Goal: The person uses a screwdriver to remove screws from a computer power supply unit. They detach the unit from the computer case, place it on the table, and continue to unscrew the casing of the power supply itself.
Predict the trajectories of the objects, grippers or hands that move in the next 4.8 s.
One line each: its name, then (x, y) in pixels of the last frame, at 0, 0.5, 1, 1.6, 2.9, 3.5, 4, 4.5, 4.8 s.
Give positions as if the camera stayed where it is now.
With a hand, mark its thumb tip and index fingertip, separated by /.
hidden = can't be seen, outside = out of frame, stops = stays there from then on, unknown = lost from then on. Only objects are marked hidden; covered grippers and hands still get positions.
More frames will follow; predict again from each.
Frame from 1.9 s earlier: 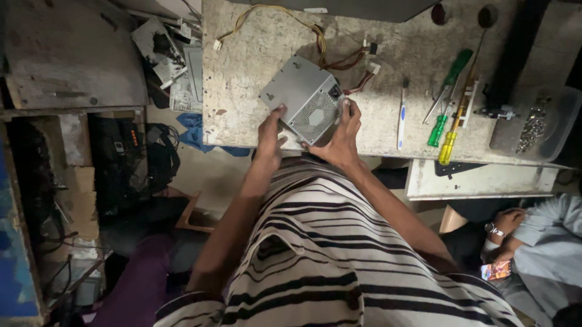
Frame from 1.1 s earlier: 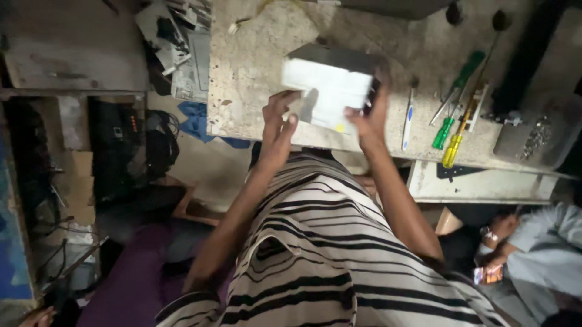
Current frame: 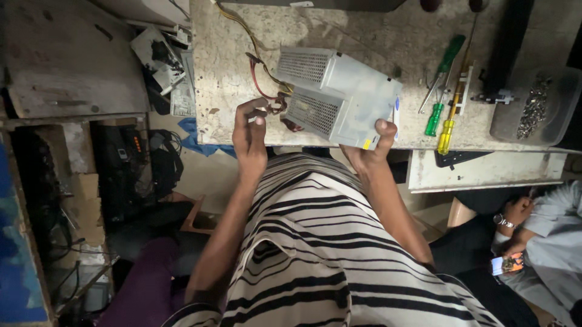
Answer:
grey metal power supply with wires: (338, 97) (331, 106) (320, 112) (313, 126) (325, 145) (297, 148) (313, 134) (306, 125) (285, 107)
left hand: (259, 117)/(262, 103) (295, 118)/(270, 67) (289, 120)/(266, 69) (294, 167)/(250, 90) (304, 214)/(259, 115) (265, 162)/(269, 135) (285, 188)/(265, 141) (276, 167)/(261, 131) (240, 112)/(248, 98)
right hand: (380, 124)/(356, 98) (362, 132)/(349, 104) (352, 142)/(352, 94) (341, 172)/(354, 92) (338, 194)/(369, 103) (330, 196)/(364, 121) (365, 173)/(340, 137) (355, 166)/(349, 97) (348, 156)/(341, 75)

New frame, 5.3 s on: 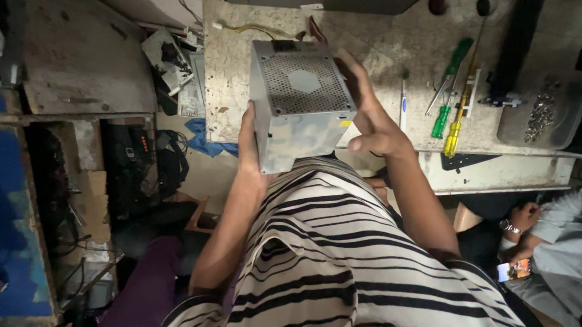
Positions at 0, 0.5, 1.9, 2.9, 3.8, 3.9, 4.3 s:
grey metal power supply with wires: (302, 104) (301, 114) (288, 92) (288, 88) stops
white and blue toothbrush: (404, 103) (404, 103) (404, 103) (404, 103) (423, 91) (433, 87) (437, 82)
left hand: (249, 105)/(280, 99) (260, 116)/(289, 115) (269, 101)/(253, 91) (288, 95)/(273, 84) (262, 94)/(258, 88) stops
right hand: (350, 149)/(345, 57) (324, 149)/(335, 62) (320, 134)/(319, 112) (391, 131)/(406, 122) (406, 117)/(410, 118) (408, 119)/(413, 119) (435, 130)/(444, 126)

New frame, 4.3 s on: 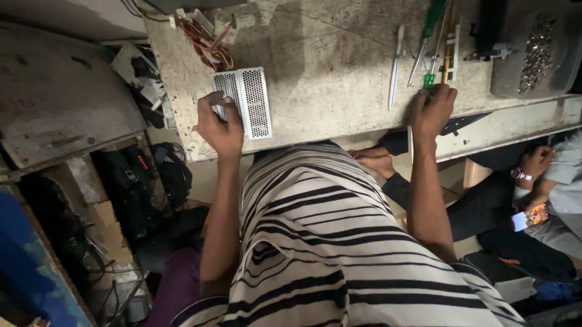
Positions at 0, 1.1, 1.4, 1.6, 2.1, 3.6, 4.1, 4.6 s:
long yellow screwdriver: (447, 62) (447, 65) (276, 93) (201, 111) (249, 157) (261, 147) (424, 120) (395, 122)
left hand: (225, 99)/(222, 96) (211, 97)/(210, 92) (257, 103)/(275, 102) (121, 58)/(165, 73) (212, 153)/(212, 157) (264, 125)/(248, 132) (221, 83)/(206, 59) (235, 75)/(212, 55)
right hand: (424, 93)/(433, 87) (439, 94)/(428, 103) (324, 143)/(320, 136) (296, 159)/(297, 151) (370, 136)/(378, 117) (401, 116)/(382, 110) outside/(575, 124) (569, 148)/(520, 115)

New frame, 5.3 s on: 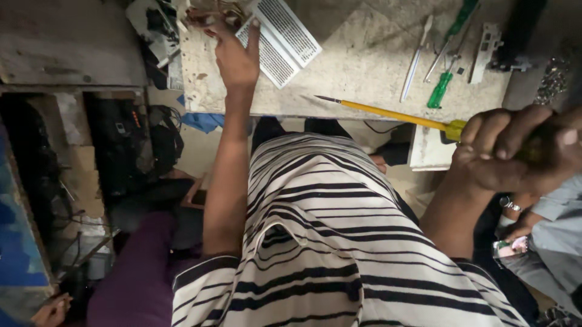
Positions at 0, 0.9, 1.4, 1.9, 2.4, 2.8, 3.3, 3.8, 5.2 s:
grey metal power supply with wires: (278, 42) (290, 40) (295, 39) (303, 51) (321, 48) (314, 59) (314, 59) (314, 59) (299, 73)
long yellow screwdriver: (429, 123) (403, 148) (405, 152) (409, 152) (410, 176) (371, 159) (298, 148) (297, 149) (425, 178)
left hand: (254, 22)/(222, 10) (287, 82)/(247, 27) (301, 83)/(264, 32) (293, 99)/(296, 24) (335, 90)/(355, 20) (318, 162)/(328, 136) (320, 159)/(319, 153) (320, 161)/(319, 153) (295, 114)/(336, 48)
right hand: (568, 141)/(554, 122) (515, 180)/(482, 177) (517, 187)/(494, 177) (531, 190)/(487, 193) (523, 219)/(501, 197) (471, 171)/(456, 165) (386, 138)/(375, 147) (384, 138)/(373, 149) (532, 222)/(515, 222)

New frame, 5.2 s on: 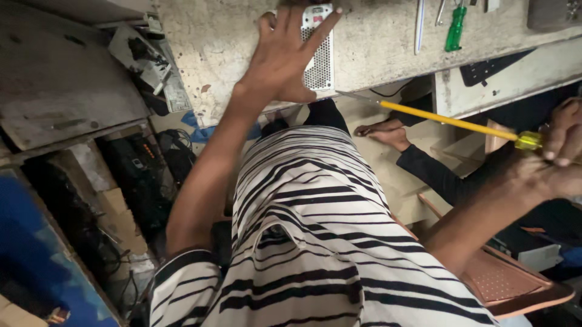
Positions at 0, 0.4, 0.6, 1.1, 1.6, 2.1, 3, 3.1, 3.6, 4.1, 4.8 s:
grey metal power supply with wires: (303, 49) (311, 49) (307, 47) (306, 47) (307, 45) (311, 47) (304, 21) (296, 29) (284, 50) stops
long yellow screwdriver: (459, 124) (463, 126) (454, 118) (455, 119) (460, 91) (428, 38) (450, 130) (443, 133) (421, 125) (312, 129) (210, 126)
left hand: (308, 95)/(337, 9) (316, 95)/(340, 14) (314, 93)/(331, 12) (312, 93)/(329, 12) (313, 91)/(331, 9) (319, 94)/(337, 10) (308, 67)/(297, 4) (305, 75)/(283, 21) (300, 110)/(272, 72) (334, 127)/(340, 117) (171, 95)/(186, 96)
right hand: outside/(578, 144) (580, 164)/(562, 168) (576, 156)/(556, 161) (576, 156)/(551, 164) (576, 89)/(554, 112) outside/(554, 29) outside/(542, 120) (569, 108)/(532, 127) (544, 94)/(511, 110) (431, 57)/(411, 82) outside

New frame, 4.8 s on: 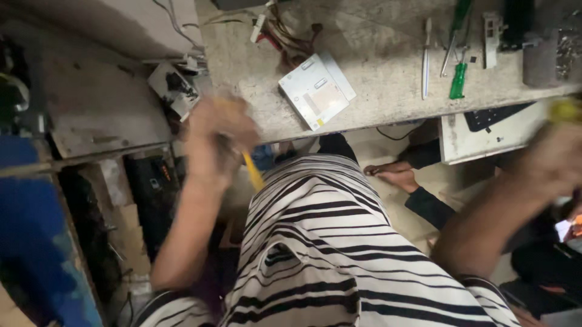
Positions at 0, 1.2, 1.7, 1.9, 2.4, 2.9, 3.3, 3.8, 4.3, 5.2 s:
long yellow screwdriver: (242, 150) (239, 99) (242, 96) (217, 91) (224, 80) (240, 90) (262, 100) (295, 93) (445, 92) (419, 82)
left hand: (215, 120)/(227, 122) (95, 90)/(132, 95) (106, 86)/(141, 90) (80, 86)/(118, 91) (83, 42)/(144, 56) (95, 21)/(156, 51) (163, 27)/(202, 57) (210, 68)/(237, 70) (310, 104)/(297, 82) (331, 106)/(303, 63)
right hand: outside (425, 98)/(425, 88) (425, 98)/(426, 87) (382, 114)/(387, 104) (340, 140)/(347, 123) (333, 160)/(335, 156) (323, 161)/(329, 149) (403, 120)/(395, 115) outside/(566, 97) (549, 71)/(509, 80)

